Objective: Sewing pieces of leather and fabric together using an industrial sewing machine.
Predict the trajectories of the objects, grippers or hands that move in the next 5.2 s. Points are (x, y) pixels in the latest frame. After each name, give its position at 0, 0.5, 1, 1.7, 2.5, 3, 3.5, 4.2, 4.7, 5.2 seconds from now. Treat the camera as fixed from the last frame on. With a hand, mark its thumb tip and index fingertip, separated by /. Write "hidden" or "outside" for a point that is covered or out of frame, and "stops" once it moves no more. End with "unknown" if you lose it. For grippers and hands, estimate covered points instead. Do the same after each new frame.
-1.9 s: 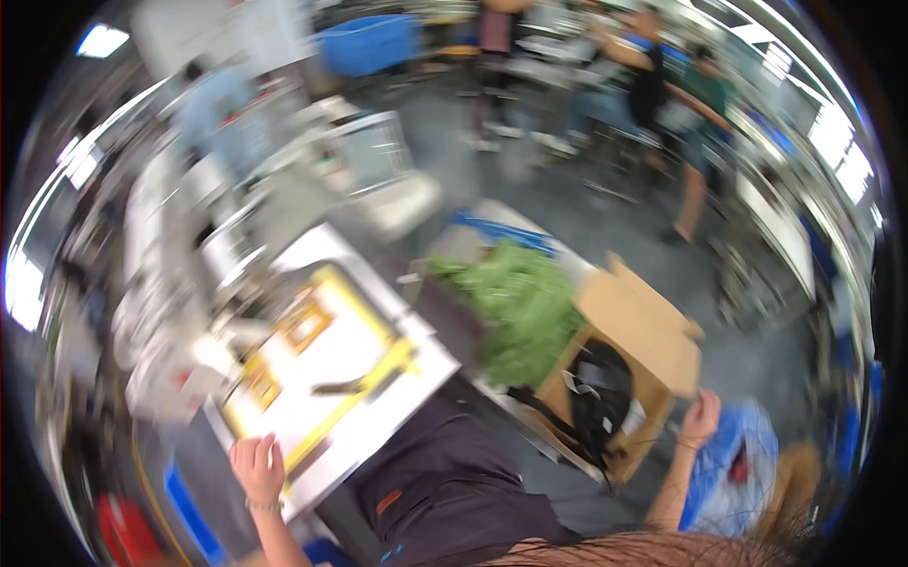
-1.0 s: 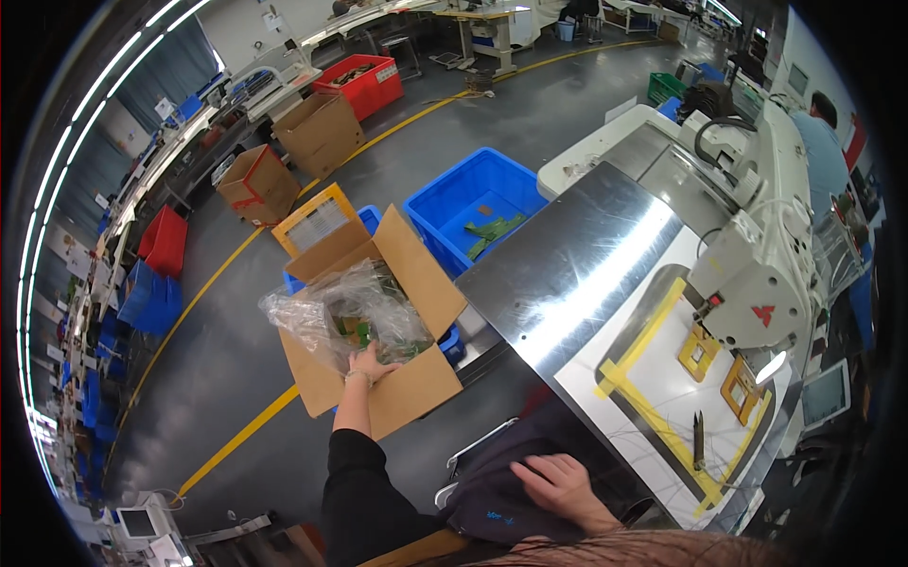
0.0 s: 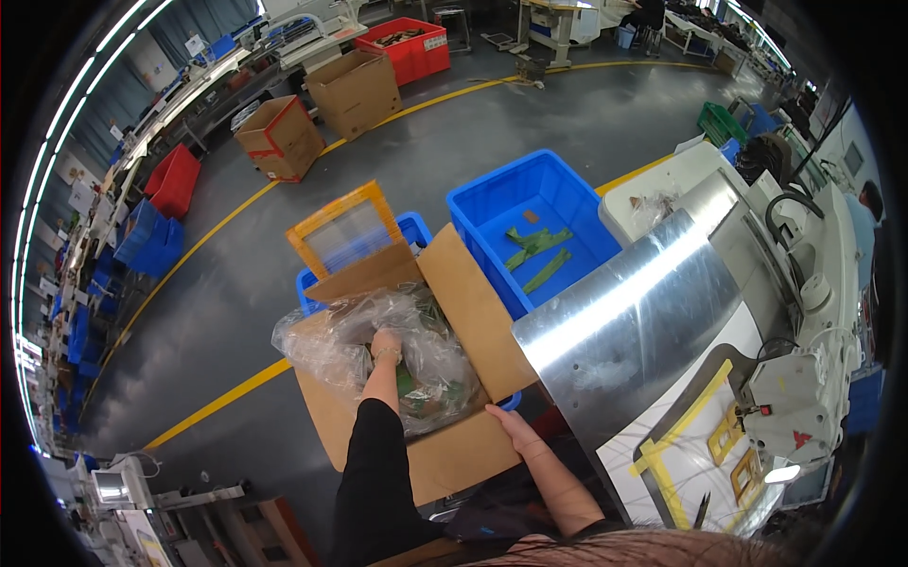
open cardboard box lined with a plastic bag: (406, 369) (427, 363) (417, 359) (420, 356) (413, 356) stops
large stack of green and tan leather patches: hidden hidden hidden (401, 340) (376, 351) (428, 373) (669, 445) (683, 495) (686, 485) (686, 485)
left hand: (394, 334)/(393, 331) (422, 317)/(418, 308) (434, 328)/(431, 317) (424, 327)/(423, 319) (362, 357)/(350, 350) (415, 376)/(410, 352) (661, 446)/(663, 419) (671, 477)/(688, 438) (431, 311)/(438, 304) (415, 336)/(408, 329)
right hand: (487, 405)/(482, 411) (497, 408)/(492, 417) (490, 412)/(488, 416) (494, 413)/(492, 411) (511, 428)/(529, 411) (490, 433)/(510, 393) (679, 450)/(679, 430) (696, 512)/(700, 492) (703, 520)/(717, 506) (718, 534)/(728, 525)

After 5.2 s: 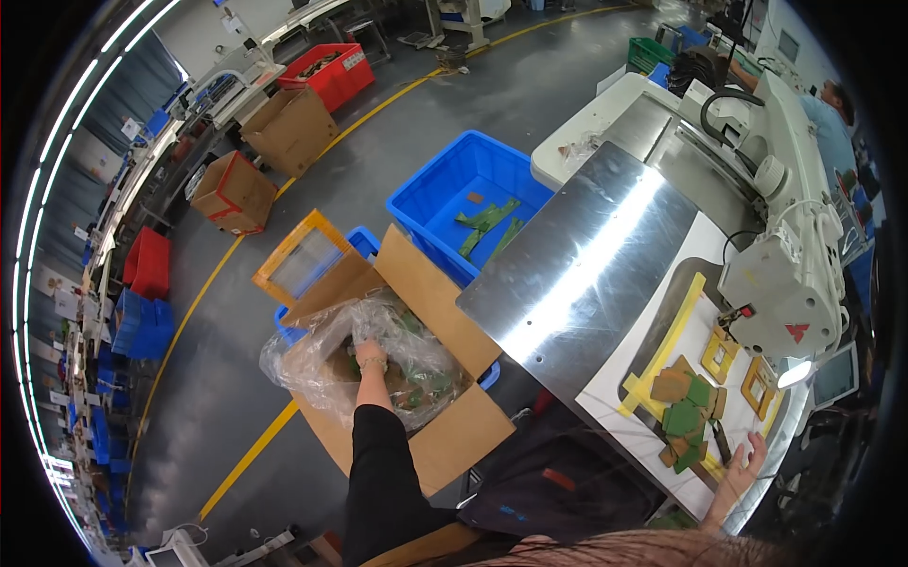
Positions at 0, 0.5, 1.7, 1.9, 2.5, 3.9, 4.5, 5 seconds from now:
small stack of green and tan leather patches: hidden (353, 365) (310, 362) (489, 333) (688, 422) hidden hidden hidden
left hand: (379, 345)/(371, 340) (378, 338)/(370, 335) (302, 364)/(295, 350) (475, 342)/(471, 328) (673, 414)/(691, 415) (662, 444)/(655, 465) (720, 479)/(714, 478) (725, 476)/(722, 472)
right hand: (743, 449)/(751, 437) (761, 466)/(767, 457) (748, 453)/(747, 447) (673, 425)/(673, 410) (701, 421)/(715, 406) (667, 542)/(697, 517) (665, 528)/(688, 503) (665, 515)/(676, 502)

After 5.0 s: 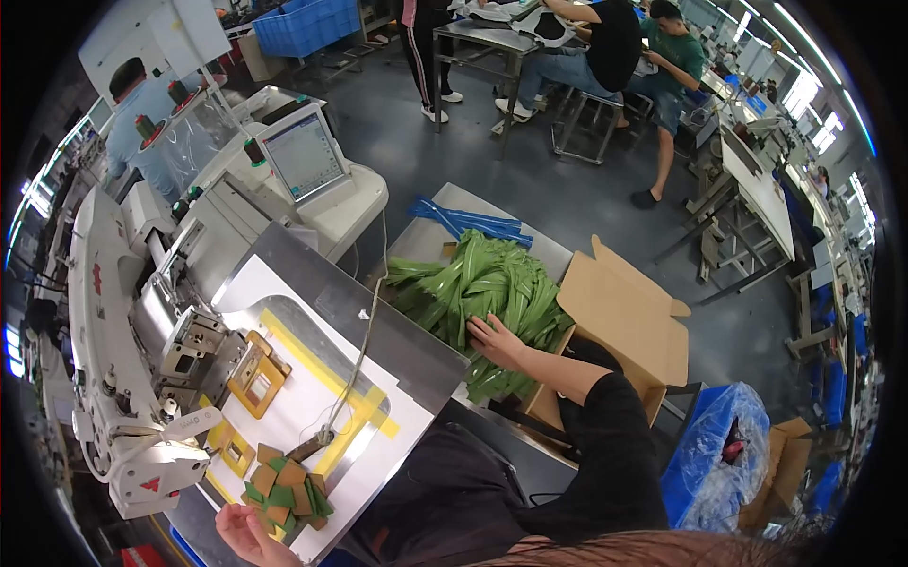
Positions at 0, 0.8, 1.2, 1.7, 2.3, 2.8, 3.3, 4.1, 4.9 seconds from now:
bundle of green zippers: (482, 301) (485, 303) (497, 305) (517, 294) (495, 302) (467, 306) stops
green zipper strip: hidden hidden hidden hidden hidden hidden hidden (542, 314) (554, 276)
green zipper strip: hidden hidden hidden hidden hidden hidden hidden (542, 314) (554, 276)
left hand: (284, 543)/(282, 545) (250, 522)/(245, 520) (265, 509)/(254, 503) (289, 503)/(265, 492) (281, 505)/(270, 497) (281, 508)/(270, 498) (280, 517)/(268, 509) (274, 518)/(260, 510) (262, 515)/(249, 504)
right hand: (488, 350)/(473, 339) (510, 341)/(496, 327) (539, 282)/(541, 257) (570, 245)/(578, 211) (559, 248)/(565, 218) (509, 361)/(489, 352) (513, 368)/(502, 358) (545, 332)/(535, 319) (560, 261)/(546, 263)

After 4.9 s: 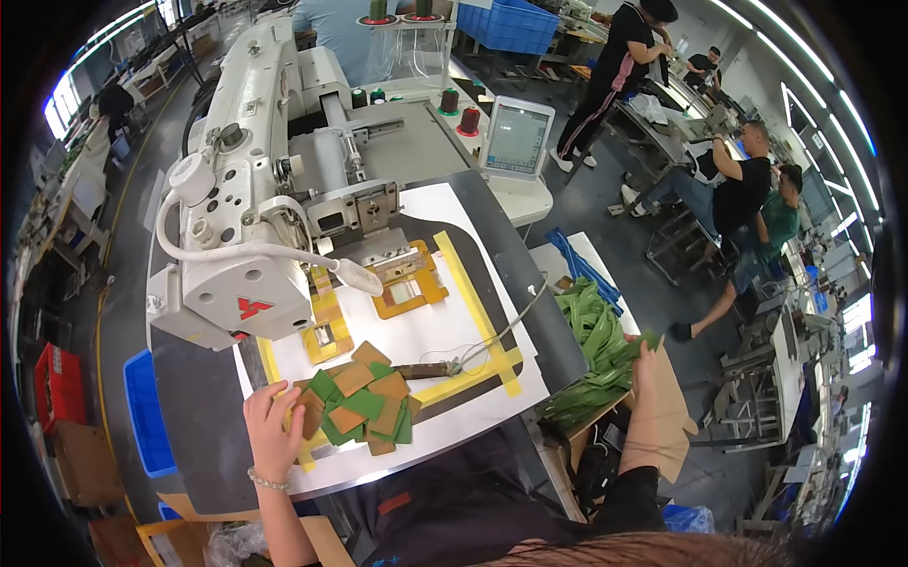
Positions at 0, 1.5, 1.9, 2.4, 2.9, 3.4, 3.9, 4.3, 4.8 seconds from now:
green zipper strip: (636, 347) (425, 373) (399, 369) (401, 351) (400, 338) (391, 336) (384, 347) (387, 312) (398, 311)
green zipper strip: (636, 347) (438, 381) (415, 377) (415, 365) (415, 356) (416, 362) (399, 356) (402, 344) (403, 341)
left hand: (298, 412)/(295, 394) (389, 406)/(380, 371) (356, 375)/(353, 368) (344, 376)/(342, 361) (365, 391)/(356, 382) (359, 393)/(356, 388) (338, 366)/(331, 363) (332, 363)/(326, 352) (335, 373)/(328, 360)
right hand: (647, 339)/(634, 335) (424, 385)/(434, 359) (413, 386)/(394, 365) (467, 343)/(467, 338) (448, 313)/(449, 312) (442, 321)/(441, 309) (413, 356)/(401, 345) (410, 305)/(394, 298) (429, 296)/(416, 299)

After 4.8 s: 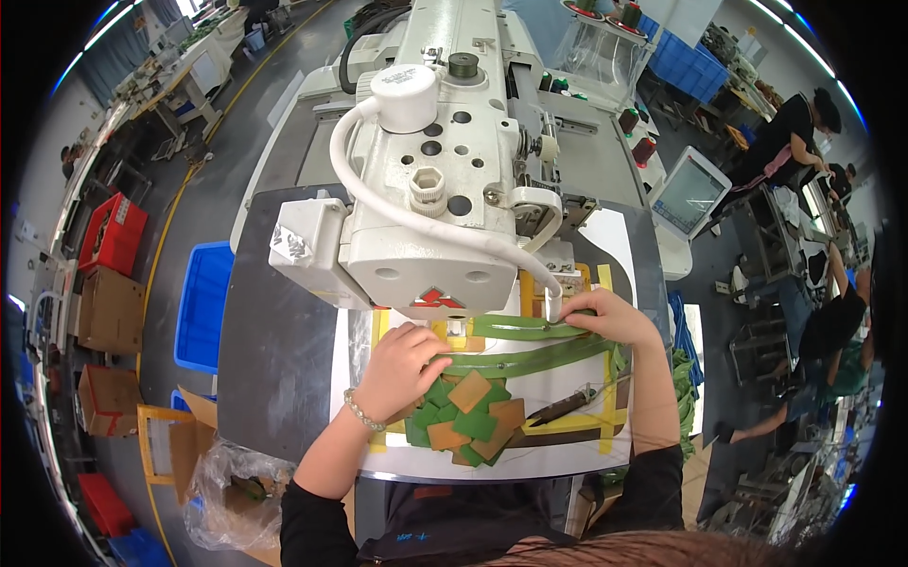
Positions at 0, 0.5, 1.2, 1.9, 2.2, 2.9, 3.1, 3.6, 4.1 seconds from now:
green zipper strip: (536, 327) (563, 341) stops
green zipper strip: (531, 361) (567, 353) stops
single green and tan leather patch: hidden (455, 381) (473, 366) stops
left hand: (446, 364)/(445, 349) (471, 395)/(466, 378) (468, 391)/(470, 374) (468, 376)/(458, 377) (472, 376)/(462, 378) (470, 379)/(458, 374) (472, 376)/(459, 374) stops
right hand: (569, 324)/(554, 321) (529, 353)/(532, 341) (483, 374)/(485, 379) (478, 388)/(479, 372) (480, 390)/(485, 376) (481, 385)/(485, 379) stops

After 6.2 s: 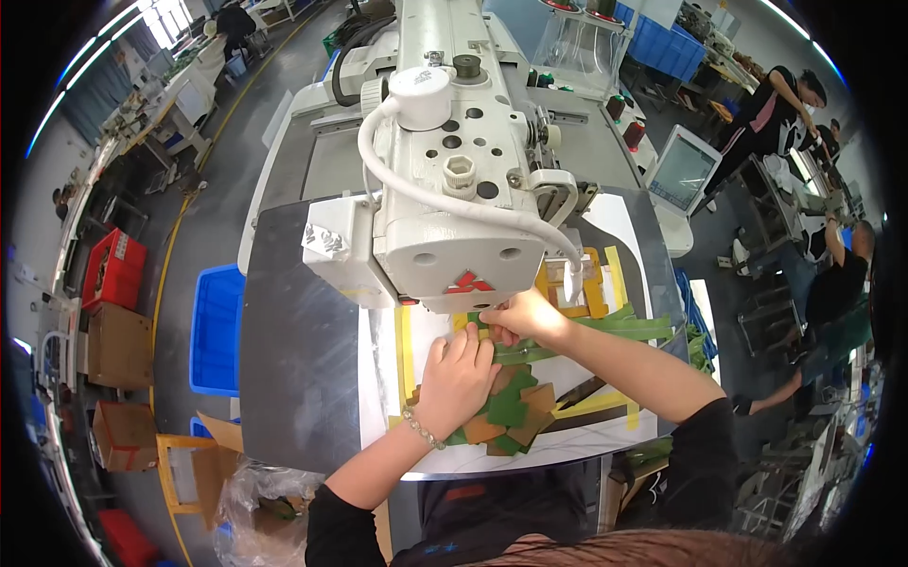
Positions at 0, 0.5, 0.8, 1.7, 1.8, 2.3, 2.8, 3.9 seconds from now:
left hand: (493, 368)/(484, 342) (487, 362)/(481, 342) (484, 360)/(479, 333) (473, 368)/(473, 327) (472, 369)/(472, 328) (470, 371)/(472, 328) (449, 331)/(437, 318) (445, 327)/(436, 322)
right hand: (483, 316)/(489, 324) (482, 315)/(494, 323) (482, 316)/(496, 319) (515, 338)/(491, 324) (515, 338)/(491, 326) (506, 339)/(493, 331) (504, 338)/(488, 328) (593, 332)/(602, 307)

